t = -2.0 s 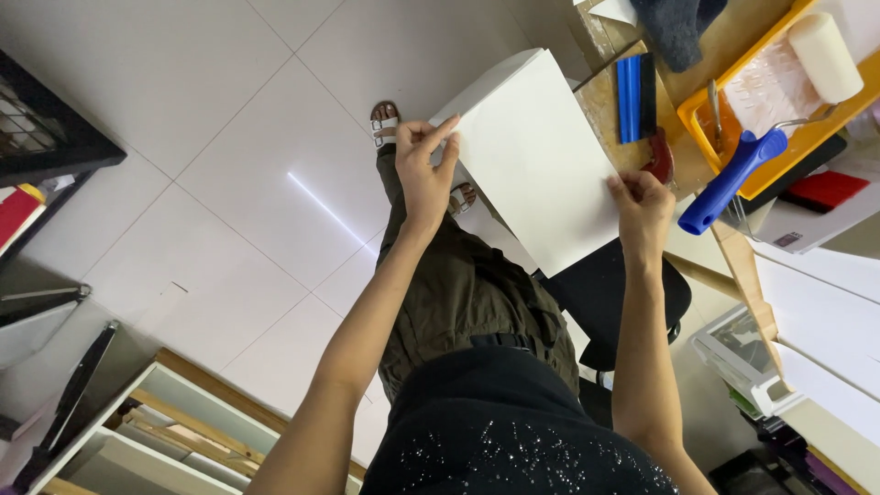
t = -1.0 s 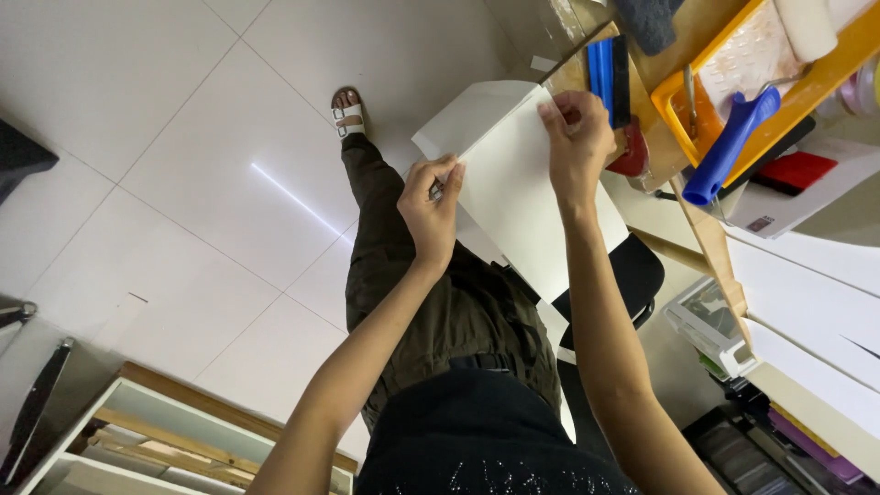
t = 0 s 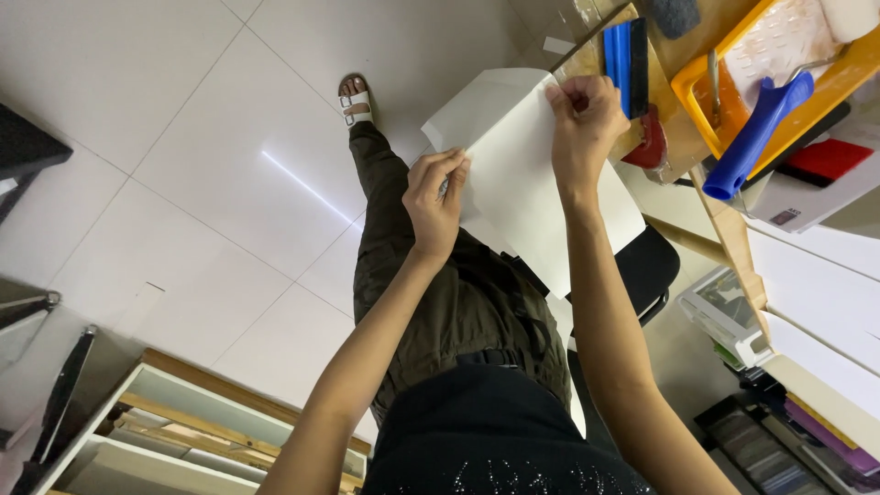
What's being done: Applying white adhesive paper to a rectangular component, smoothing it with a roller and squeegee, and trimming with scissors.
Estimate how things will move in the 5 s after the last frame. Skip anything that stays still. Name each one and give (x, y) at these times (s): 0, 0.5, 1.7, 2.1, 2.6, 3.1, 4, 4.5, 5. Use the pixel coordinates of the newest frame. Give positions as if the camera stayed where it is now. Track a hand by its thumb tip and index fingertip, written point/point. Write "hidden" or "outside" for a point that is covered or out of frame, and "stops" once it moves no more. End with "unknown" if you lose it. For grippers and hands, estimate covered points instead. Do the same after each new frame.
white adhesive paper sheet on a box: (542, 183) (542, 182) (567, 203) (567, 210) (567, 209) (566, 213) (565, 213) (569, 199) (577, 199)
dark grey cloth: (674, 15) (674, 15) hidden hidden (427, 101) (501, 45) (408, 129) outside hidden
blue squeegee with black felt edge: (626, 69) (626, 69) (626, 69) (626, 69) (626, 69) (626, 69) (626, 69) (633, 45) (551, 161)
right hand: (553, 86)/(563, 96) (550, 87)/(563, 96) (551, 114)/(558, 117) (555, 117)/(563, 118) (553, 117)/(551, 124) (554, 127)/(554, 124) (559, 126)/(553, 129) (609, 54)/(679, 28) (555, 155)/(574, 143)

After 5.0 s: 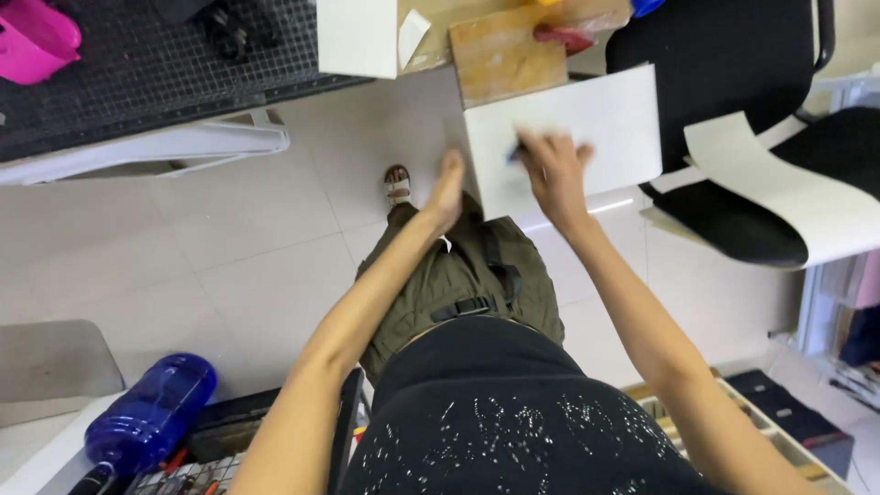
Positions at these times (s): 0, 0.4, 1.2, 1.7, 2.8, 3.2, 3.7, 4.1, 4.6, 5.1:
white adhesive paper sheet on a box: (564, 140) (553, 134) (556, 136) (572, 139) (592, 138) (584, 139) (584, 128) (567, 135) stops
blue squeegee with black felt edge: (518, 151) (479, 186) (505, 163) (619, 104) (619, 173) (613, 163) (469, 124) (549, 90) (450, 115) (499, 168)
left hand: (454, 151)/(445, 145) (463, 139)/(450, 125) (460, 131)/(489, 131) (468, 110)/(514, 117) (506, 124)/(502, 109) (506, 117)/(491, 110) (464, 112)/(508, 119) (498, 138)/(485, 125) (495, 140)/(472, 122) (467, 124)/(460, 114)
right hand: (514, 148)/(513, 133) (475, 179)/(478, 171) (515, 164)/(522, 150) (590, 115)/(625, 104) (607, 176)/(630, 179) (593, 163)/(621, 162) (531, 113)/(550, 86) (558, 78)/(544, 65) (473, 106)/(447, 96) (489, 180)/(483, 162)

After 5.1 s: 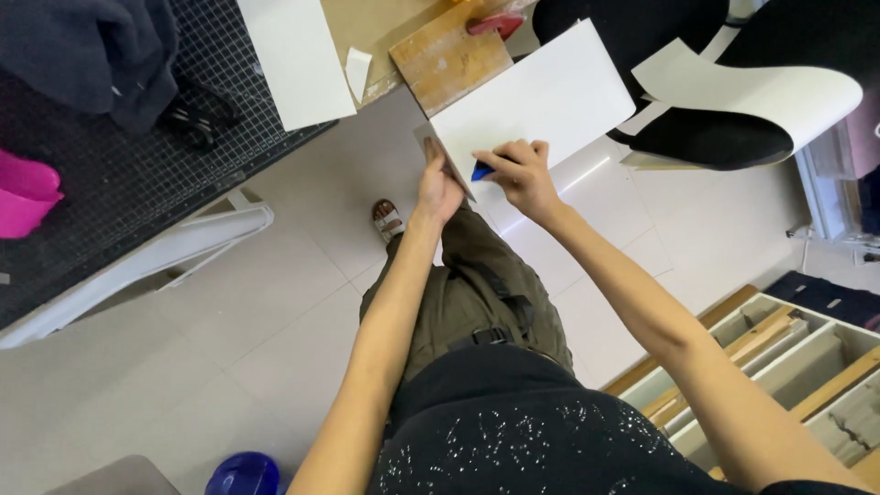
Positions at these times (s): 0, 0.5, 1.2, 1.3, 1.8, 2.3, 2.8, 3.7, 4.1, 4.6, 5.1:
white adhesive paper sheet on a box: (532, 110) (528, 111) (534, 116) (534, 104) (538, 113) (554, 112) (542, 112) (498, 144) (501, 140) (517, 144) (515, 152)
blue squeegee with black felt edge: (484, 168) (462, 188) (453, 126) (443, 123) (576, 62) (464, 163) (513, 182) (548, 75) (554, 78) (462, 202) (537, 160)
left hand: (439, 140)/(429, 134) (436, 132)/(422, 130) (422, 135)/(462, 127) (414, 138)/(452, 131) (438, 107)/(476, 107) (459, 114)/(482, 118) (479, 139)/(453, 108) (451, 160)/(439, 156) (448, 165)/(439, 155) (462, 167)/(453, 155) (459, 169)/(450, 160)
right hand: (479, 181)/(469, 167) (469, 166)/(457, 165) (504, 112)/(507, 96) (513, 107)/(513, 94) (553, 82)/(567, 58) (490, 162)/(492, 144) (505, 180)/(524, 167) (539, 89)/(531, 99) (532, 101)/(547, 79) (474, 197)/(469, 187) (529, 177)/(532, 165)

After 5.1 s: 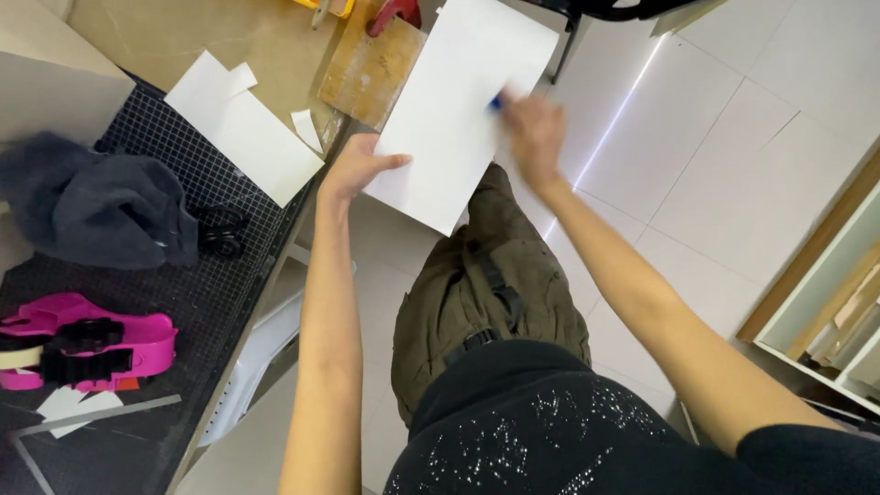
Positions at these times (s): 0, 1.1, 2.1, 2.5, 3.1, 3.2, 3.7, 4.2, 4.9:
white adhesive paper sheet on a box: (461, 113) (439, 132) (434, 131) (433, 121) (439, 130) (434, 128) (432, 137) (431, 145) (457, 87)
blue squeegee with black felt edge: (498, 103) (457, 31) (486, 70) (500, 64) (404, 41) (418, 43) (418, 69) (418, 68) (407, 65)
left hand: (414, 160)/(407, 154) (401, 180)/(397, 171) (400, 175)/(394, 167) (400, 171)/(393, 163) (391, 171)/(394, 163) (390, 171)/(392, 161) (389, 175)/(387, 172) (391, 181)/(382, 184) (430, 142)/(384, 148)
right hand: (498, 124)/(495, 111) (462, 56)/(450, 27) (476, 95)/(471, 74) (494, 87)/(498, 59) (408, 31)/(395, 27) (421, 44)/(403, 34) (427, 63)/(405, 63) (421, 70)/(397, 72) (417, 62)/(395, 61)

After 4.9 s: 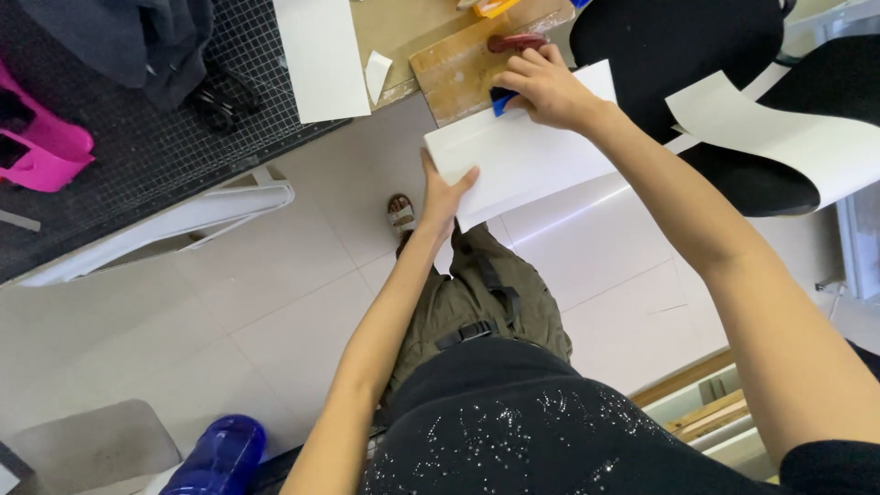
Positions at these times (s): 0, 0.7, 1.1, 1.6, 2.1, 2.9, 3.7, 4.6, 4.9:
white adhesive paper sheet on a box: (525, 146) (539, 136) (542, 131) (537, 134) (558, 135) (556, 135) (551, 137) (543, 139) (544, 128)
blue squeegee with black felt edge: (502, 99) (511, 88) (432, 131) (604, 91) (517, 160) (540, 154) (452, 176) (430, 143) (458, 184)
left hand: (476, 170)/(430, 143) (487, 163)/(433, 138) (475, 147)/(436, 131) (434, 116)/(474, 109) (479, 137)/(481, 119) (487, 132)/(483, 130) (456, 119)/(477, 141) (402, 124)/(451, 139) (403, 123)/(444, 139)
right hand: (510, 103)/(496, 89) (507, 97)/(494, 83) (443, 136)/(437, 116) (577, 107)/(574, 94) (541, 159)/(537, 171) (548, 166)/(557, 158) (468, 162)/(446, 160) (442, 140)/(429, 131) (460, 181)/(450, 171)

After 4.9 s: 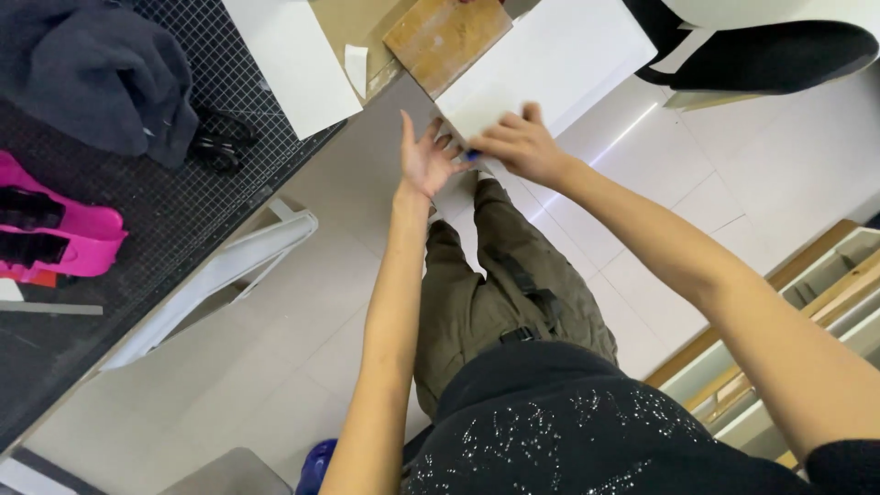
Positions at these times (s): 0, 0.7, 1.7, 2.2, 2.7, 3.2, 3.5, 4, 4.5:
white adhesive paper sheet on a box: (546, 69) (571, 64) (548, 72) (549, 81) (523, 110) (484, 123) (483, 132) (492, 128) (489, 124)
blue squeegee with black felt edge: (474, 154) (471, 104) (636, 68) (568, 116) (491, 153) (559, 36) (518, 60) (521, 95) (554, 49)
left hand: (401, 113)/(446, 117) (457, 93)/(494, 79) (488, 128)/(459, 80) (482, 142)/(459, 104) (456, 174)/(435, 165) (411, 182)/(405, 176) (410, 188)/(404, 184) (416, 189)/(409, 178) (419, 184)/(414, 170)
right hand: (475, 150)/(462, 143) (483, 103)/(479, 82) (618, 79)/(635, 73) (566, 115)/(579, 102) (498, 156)/(502, 135) (549, 34)/(536, 74) (512, 61)/(507, 69) (536, 112)/(533, 77) (550, 52)/(543, 34)

